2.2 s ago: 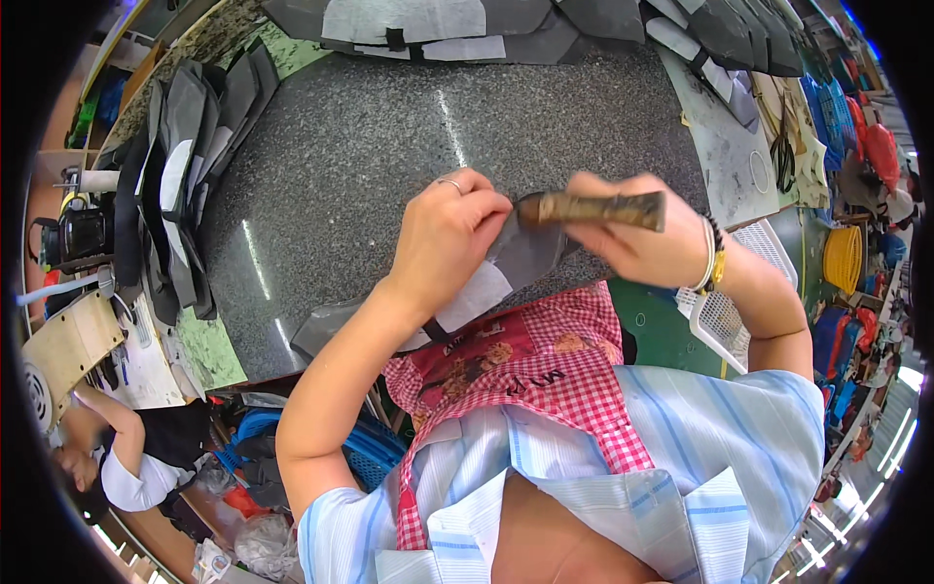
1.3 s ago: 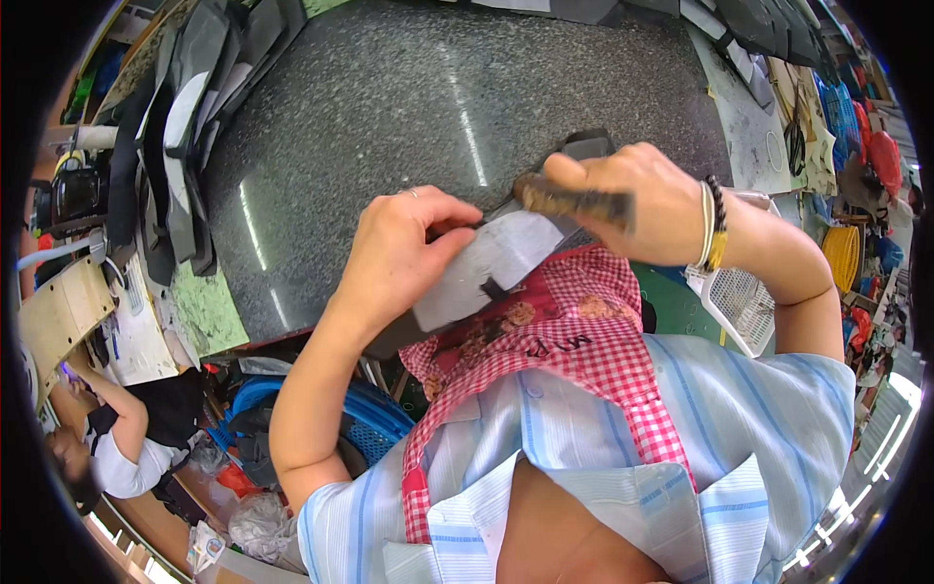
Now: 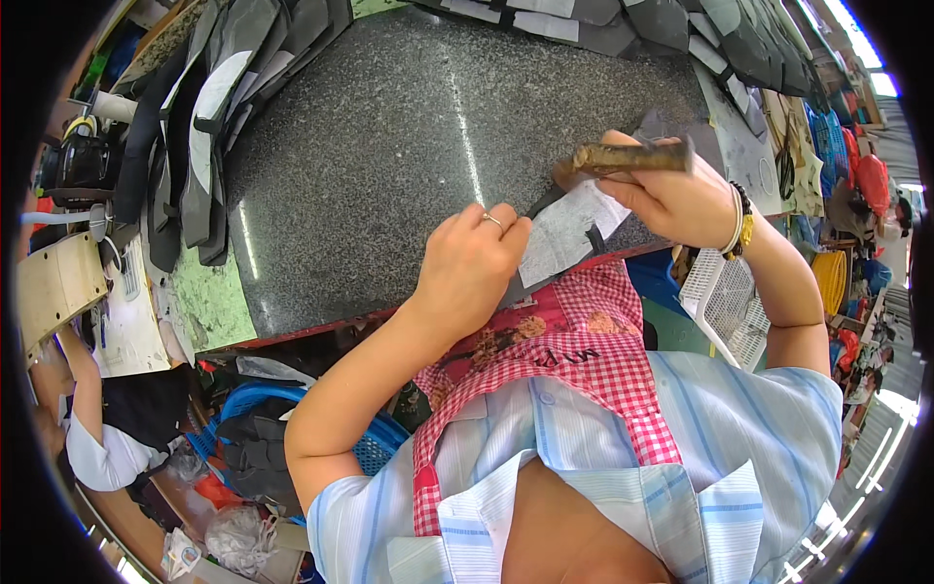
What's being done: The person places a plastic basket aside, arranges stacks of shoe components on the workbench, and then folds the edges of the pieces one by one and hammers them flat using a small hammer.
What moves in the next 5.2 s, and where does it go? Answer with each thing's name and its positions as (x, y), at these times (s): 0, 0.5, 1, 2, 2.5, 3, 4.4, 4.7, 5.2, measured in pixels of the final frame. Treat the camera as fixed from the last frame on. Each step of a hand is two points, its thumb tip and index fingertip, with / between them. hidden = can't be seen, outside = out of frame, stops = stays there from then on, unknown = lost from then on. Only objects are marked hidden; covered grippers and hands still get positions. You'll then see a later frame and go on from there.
small hammer with wooden handle: (639, 164) (589, 228) (555, 254) (712, 172) (669, 191) (662, 183) (680, 97) (646, 244) (645, 186)
grey shoe piece with white patch: (569, 234) (557, 242) (556, 241) (324, 19) (208, 104) stops
grey shoe piece with white patch: hidden hidden hidden hidden hidden (111, 67) (504, 251) (489, 262) (514, 262)
left hand: (511, 240)/(521, 226) (462, 266)/(472, 255) (448, 279)/(441, 258) (237, 132)/(234, 58) (143, 131)/(118, 134) unknown
right hand: (607, 192)/(592, 176) (568, 245)/(543, 230) (538, 276)/(531, 252) (701, 128)/(697, 129) (652, 168)/(656, 178) (646, 162)/(653, 174) (642, 124)/(614, 103) (623, 255)/(619, 227) (628, 192)/(622, 182)

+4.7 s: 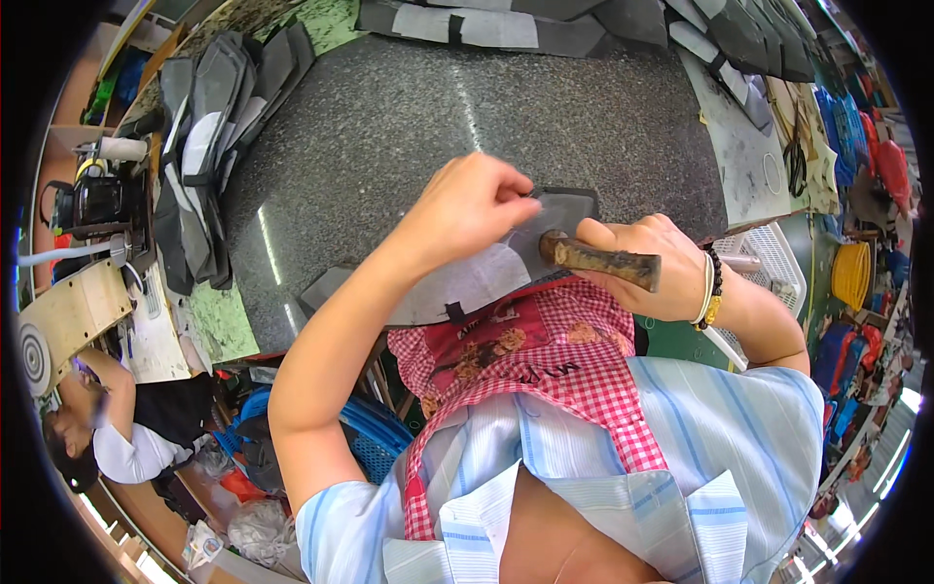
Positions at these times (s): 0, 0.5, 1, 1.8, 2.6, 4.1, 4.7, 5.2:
small hammer with wooden handle: (616, 263) (615, 200) (596, 205) (496, 224) (538, 214) (716, 25) outside outside
grey shoe piece with white patch: (460, 280) (479, 279) (465, 287) (439, 308) (498, 267) (213, 72) (162, 136) (162, 136)
left hand: (520, 214)/(516, 194) (525, 214)/(530, 203) (486, 262)/(493, 243) (398, 305)/(404, 294) (434, 284)/(438, 271) (164, 188)/(157, 143) (480, 2)/outside outside
right hand: (592, 274)/(587, 245) (595, 208)/(590, 197) (580, 233)/(562, 202) (477, 268)/(449, 249) (521, 240)/(501, 224) outside outside outside

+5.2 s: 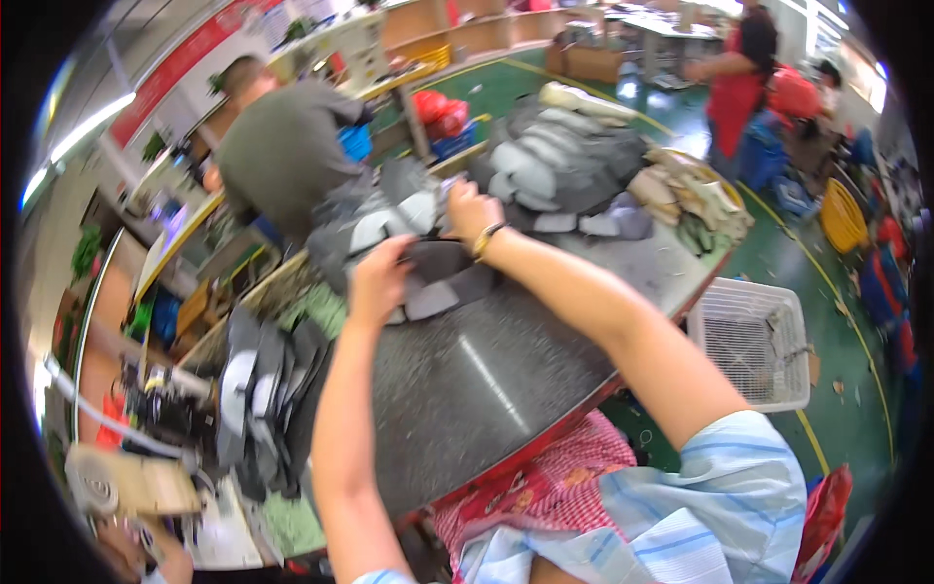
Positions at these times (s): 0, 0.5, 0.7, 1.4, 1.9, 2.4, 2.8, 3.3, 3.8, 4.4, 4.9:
small hammer with wooden handle: (467, 204) (502, 197) (537, 383) (531, 388) (522, 416) (498, 428) (494, 420) (513, 385) (496, 425) (469, 468) (443, 469)
grey shoe piece with white patch: (430, 263) (450, 466) (444, 472) (449, 475) (439, 477) (449, 495) (446, 481) (464, 460) (447, 475) (436, 495) (426, 500)
left hand: (398, 266)/(401, 239) (479, 439)/(473, 406) (482, 436)/(479, 400) (482, 438)/(483, 422) (476, 456)/(476, 432) (467, 471)/(460, 458) (463, 451)/(459, 445) (471, 448)/(469, 437) (445, 466)/(444, 459) (419, 493)/(423, 486) (402, 500)/(404, 494)
right hand: (445, 241)/(464, 185) (469, 214)/(473, 195) (519, 401)/(502, 392) (519, 411)/(512, 397) (512, 424)/(499, 406) (497, 444)/(482, 429) (483, 438)/(477, 421) (500, 411)/(501, 407) (491, 438)/(487, 430) (468, 474)/(449, 469) (436, 483)/(432, 475)

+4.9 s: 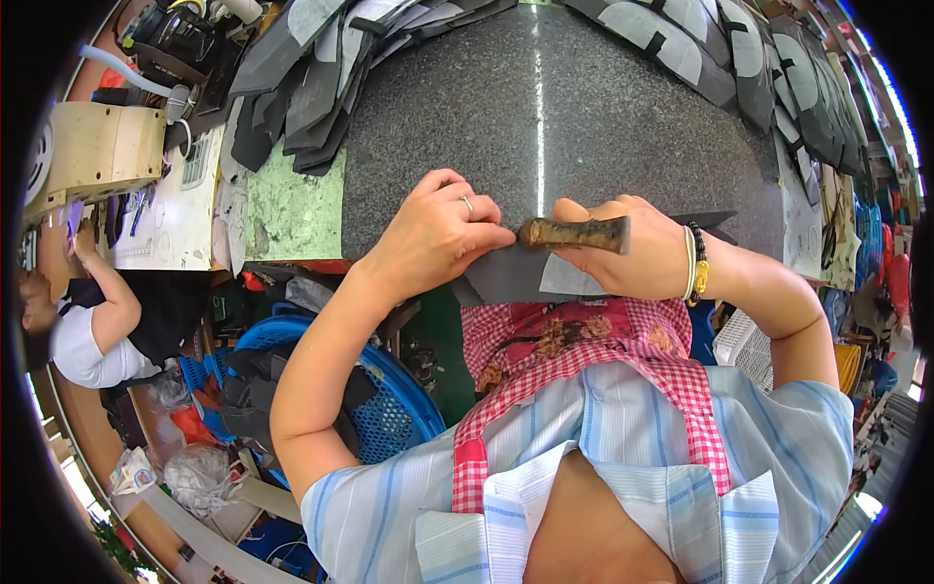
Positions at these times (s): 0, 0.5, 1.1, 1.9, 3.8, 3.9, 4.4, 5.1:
small hammer with wooden handle: (591, 235) (569, 221) (753, 100) (798, 151) (723, 192) (702, 237) (673, 232) (725, 186)
grey shoe piece with white patch: (591, 270) (582, 273) (661, 156) outside hidden hidden hidden hidden
grey shoe piece with white patch: hidden hidden hidden (673, 138) (586, 263) (598, 265) (597, 270) (655, 238)
left hand: (490, 245)/(504, 239) (483, 259)/(480, 241) (484, 140)/(537, 82) (709, 173)/(765, 171) (635, 233)/(643, 214) (615, 232)/(628, 216) (581, 249)/(588, 237) (624, 236)/(630, 219)
right hand: (572, 248)/(562, 234) (541, 252)/(533, 227) (730, 64)/(733, 59) (762, 135)/(771, 107) (704, 219)/(685, 197) (695, 232)/(671, 210) (669, 250)/(637, 225) (707, 199)/(699, 191)

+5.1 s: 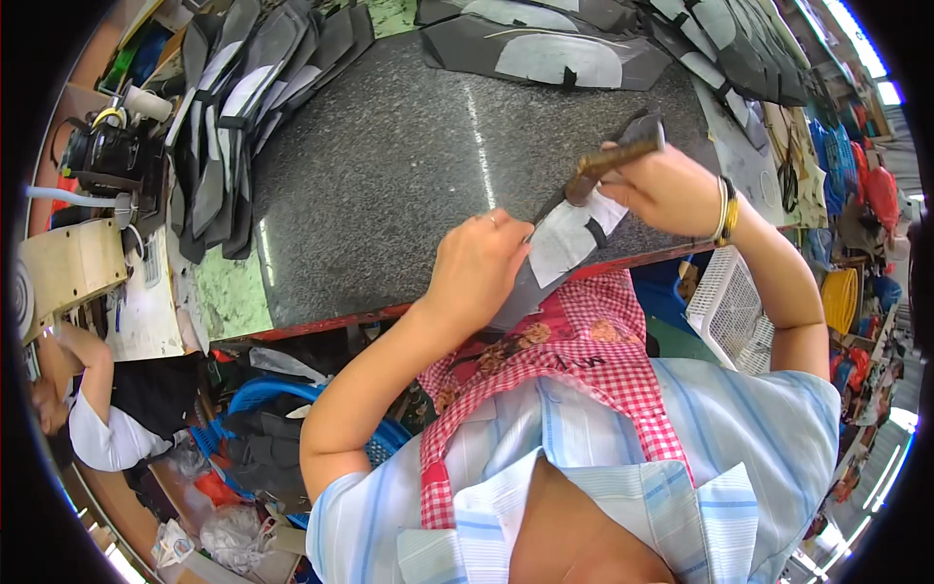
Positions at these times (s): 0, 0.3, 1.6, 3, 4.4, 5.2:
small hammer with wooden handle: (628, 164) (600, 203) (527, 250) (706, 209) (656, 177) (612, 231)
grey shoe piece with white patch: (574, 234) (570, 241) (567, 236) (219, 83) stops
grey shoe piece with white patch: (559, 58) (559, 58) (559, 58) (517, 264) (525, 262) (513, 280)
left hand: (526, 247)/(529, 228) (501, 267)/(514, 246) (469, 285)/(463, 275) (551, 253)/(549, 210) (560, 223)/(569, 208) (518, 254)/(517, 239)
right hand: (607, 185)/(600, 176) (581, 224)/(558, 206) (512, 261)/(498, 245) (693, 183)/(684, 180) (637, 194)/(627, 191) (601, 240)/(571, 221)

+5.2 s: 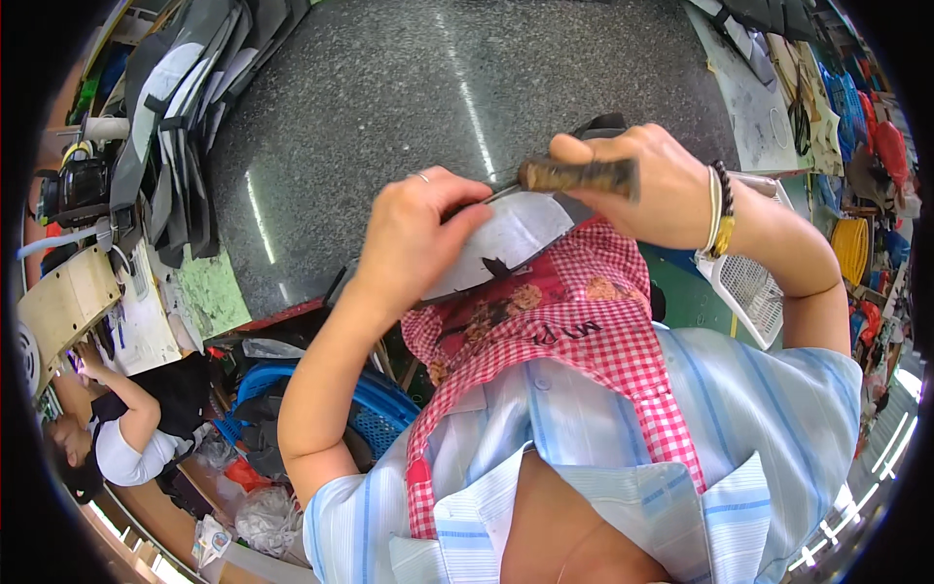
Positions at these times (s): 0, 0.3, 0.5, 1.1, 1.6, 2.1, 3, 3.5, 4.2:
small hammer with wooden handle: (595, 178) (570, 190) (546, 226) (608, 133) (558, 197) (529, 162) (736, 143) (708, 140) (699, 54)
grey shoe piece with white patch: (489, 241) (477, 251) (465, 267) (548, 197) (545, 189) (525, 202) (129, 54) (143, 91) (143, 91)
grey shoe piece with white patch: hidden hidden hidden hidden hidden hidden outside outside (477, 212)
left hand: (489, 212)/(486, 195) (464, 226)/(467, 215) (436, 250)/(440, 237) (494, 197)/(495, 186) (453, 224)/(462, 208) (442, 238)/(434, 223) (100, 163)/(92, 120) outside (509, 213)/(497, 152)
right hand: (584, 189)/(545, 170) (563, 206)/(519, 189) (537, 222)/(508, 206) (589, 154)/(574, 144) (547, 202)/(525, 186) (503, 196)/(489, 178) (731, 97)/(726, 109) (709, 102)/(703, 114) (658, 52)/(637, 39)

